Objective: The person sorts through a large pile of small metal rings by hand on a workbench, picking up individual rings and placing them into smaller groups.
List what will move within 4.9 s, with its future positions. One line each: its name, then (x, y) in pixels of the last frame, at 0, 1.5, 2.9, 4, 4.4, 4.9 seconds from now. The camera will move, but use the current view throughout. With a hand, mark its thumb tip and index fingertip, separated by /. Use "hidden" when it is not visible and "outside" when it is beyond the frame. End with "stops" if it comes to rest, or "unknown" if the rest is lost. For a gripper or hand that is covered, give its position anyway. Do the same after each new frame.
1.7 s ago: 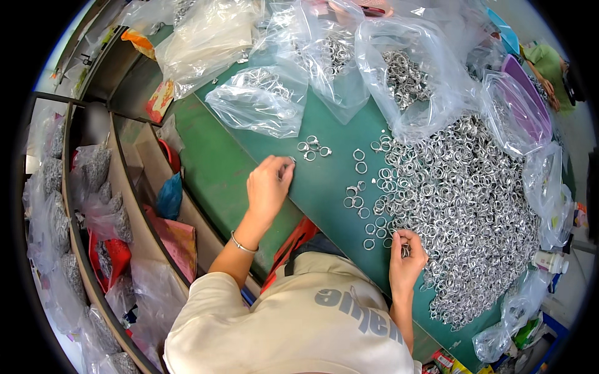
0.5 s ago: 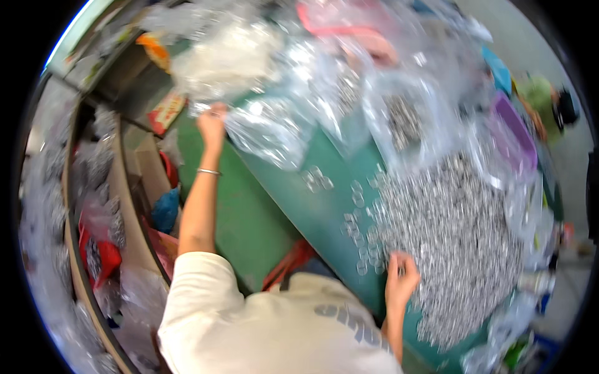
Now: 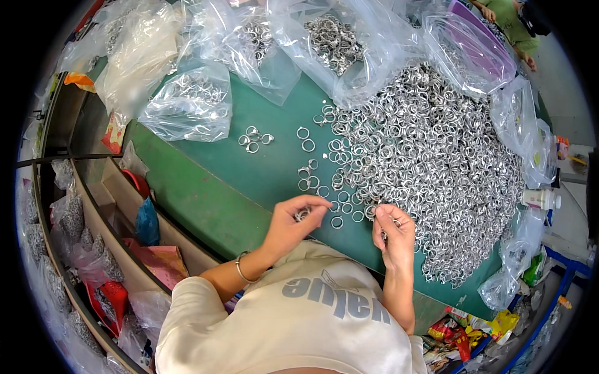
bunch of silver rings: (385, 233) hidden (386, 222) (372, 217) (386, 216) hidden
left hand: (323, 211)/(330, 206) (311, 176)/(318, 162) (315, 202)/(315, 196) (327, 217)/(329, 201) (331, 227)/(333, 214) (303, 199)/(303, 189)
right hand: (377, 210)/(372, 211) (361, 200)/(363, 195) (380, 213)/(386, 210) (359, 209)/(366, 197) (370, 212)/(370, 206) (323, 195)/(323, 189)

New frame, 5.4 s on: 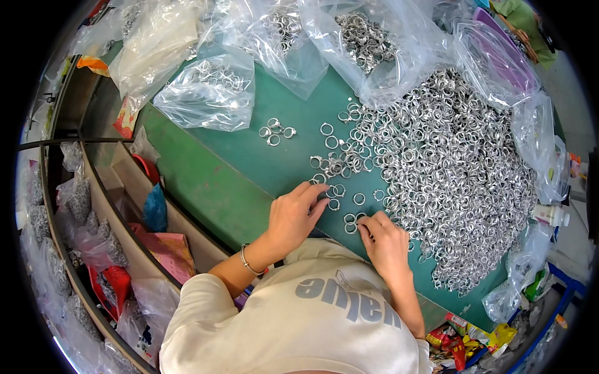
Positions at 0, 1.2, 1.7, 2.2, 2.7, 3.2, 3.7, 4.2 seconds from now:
bunch of silver rings: hidden (376, 193) (377, 196) (376, 183) (385, 193) (371, 214) (370, 215) (373, 219)
silver ring: hidden hidden hidden (349, 170) (360, 180) (360, 182) (357, 188) (360, 192)
left hand: (325, 202)/(325, 190) (316, 164)/(316, 153) (332, 173)/(333, 164) (340, 174)/(343, 161) (353, 187)/(352, 181) (354, 181)/(357, 180) (351, 185)/(352, 187) (350, 191)/(353, 191)
right hand: (362, 227)/(363, 222) (360, 191)/(362, 179) (364, 190)/(366, 184) (354, 174)/(356, 172) (363, 179)/(364, 178) (364, 187)/(350, 185) (366, 191)/(357, 191) (372, 189)/(364, 190)

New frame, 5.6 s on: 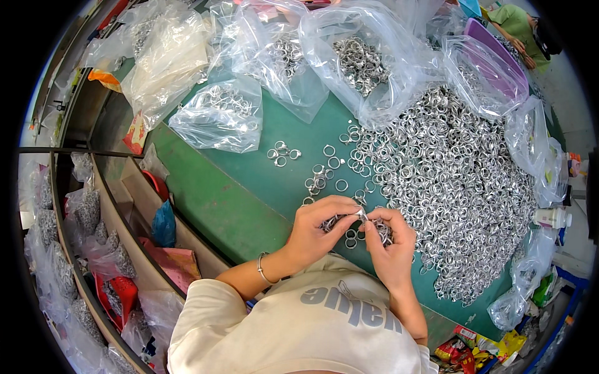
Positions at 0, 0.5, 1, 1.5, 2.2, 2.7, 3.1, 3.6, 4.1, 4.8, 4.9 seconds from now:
bunch of silver rings: (330, 223) (326, 217) hidden hidden hidden hidden hidden (342, 199) (327, 208) (317, 209) (314, 200)
bunch of silver rings: (383, 232) (382, 230) (399, 224) (406, 215) (414, 204) (409, 200) (409, 216) (409, 216) hidden hidden hidden
left hand: (352, 217)/(357, 207) (349, 220)/(352, 216) (328, 197)/(331, 190) (345, 182)/(346, 173) (351, 172)/(346, 170) (344, 185)/(338, 180) (372, 187)/(369, 180) (340, 185)/(357, 191) (339, 184)/(350, 180) (328, 185)/(339, 181) (336, 195)/(343, 189)
right hand: (366, 224)/(369, 216) (365, 224)/(363, 219) (416, 203)/(401, 212) (373, 196)/(373, 188) (425, 184)/(420, 191) (391, 186)/(394, 196) (416, 188)/(409, 200) (419, 189)/(410, 188) (356, 197)/(359, 193) (364, 204)/(365, 198) (375, 194)/(378, 185)

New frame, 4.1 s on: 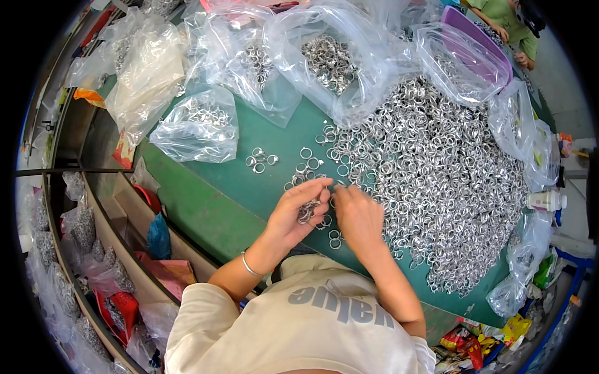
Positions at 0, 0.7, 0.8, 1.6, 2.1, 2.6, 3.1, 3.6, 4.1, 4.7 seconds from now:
bunch of silver rings: (307, 211) (297, 213) (294, 204) hidden hidden (301, 191) (309, 217) hidden hidden (315, 178)
bunch of silver rings: hidden hidden hidden (392, 205) (382, 217) (380, 218) (390, 220) (384, 216) (378, 212) (374, 217)
left hand: (317, 186)/(328, 181) (306, 188)/(318, 183) (316, 197)/(323, 191) (330, 176)/(329, 166) (333, 174)/(331, 169) (299, 172)/(305, 185) (317, 189)/(329, 192) (329, 184)/(332, 175) (336, 185)/(335, 175) (331, 179)/(332, 174)
right hand: (338, 197)/(340, 193) (345, 204)/(346, 198) (356, 192)/(358, 184) (396, 183)/(390, 179) (381, 190)/(370, 204) (382, 197)/(370, 207) (386, 199)/(379, 206) (350, 185)/(353, 178) (367, 194)/(364, 191) (376, 195)/(367, 189)

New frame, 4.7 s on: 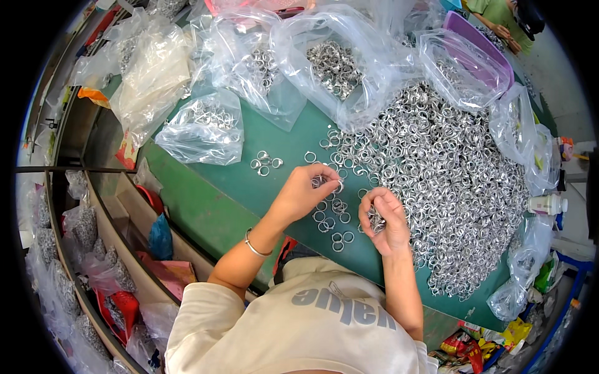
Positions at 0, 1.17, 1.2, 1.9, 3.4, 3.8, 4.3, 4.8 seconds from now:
bunch of silver rings: (319, 181) (322, 208) (321, 208) (321, 213) (305, 217) (307, 217) (302, 210) (303, 211)
bunch of silver rings: (376, 220) (360, 228) (360, 228) (371, 229) (369, 222) (386, 216) hidden hidden
silver ring: (338, 185) (347, 202) (347, 202) (348, 212) hidden hidden hidden hidden
left hand: (335, 182)/(335, 178) (341, 205)/(347, 194) (341, 205)/(347, 195) (339, 206)/(343, 200) (314, 195)/(325, 198) (312, 195)/(323, 188) (322, 203)/(329, 201) (323, 205)/(330, 204)
right hand: (378, 199)/(370, 193) (350, 208)/(351, 206) (349, 209)/(350, 206) (353, 219)/(356, 214) (357, 218)/(360, 211) (395, 191)/(385, 195) (343, 210)/(346, 200) (344, 209)/(344, 206)

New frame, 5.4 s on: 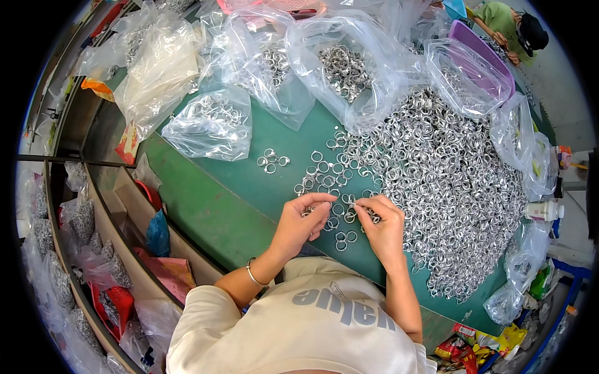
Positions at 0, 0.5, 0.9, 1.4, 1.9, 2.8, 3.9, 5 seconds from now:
bunch of silver rings: (308, 211) (335, 237) (349, 238) (363, 231) (363, 209) (512, 125) hidden hidden
bunch of silver rings: (373, 216) (381, 236) hidden hidden hidden hidden hidden hidden
left hand: (328, 204)/(336, 199) (341, 206)/(359, 216) (352, 210)/(369, 211) (362, 211)/(379, 208) (361, 187)/(372, 187) (518, 103)/(515, 104) outside (312, 188)/(317, 171)
right hand: (358, 209)/(359, 202) (358, 227)/(360, 218) (339, 233)/(344, 220) (353, 238)/(363, 208) (410, 234)/(407, 225) (430, 236)/(430, 229) (388, 256)/(394, 252) (364, 212)/(365, 201)

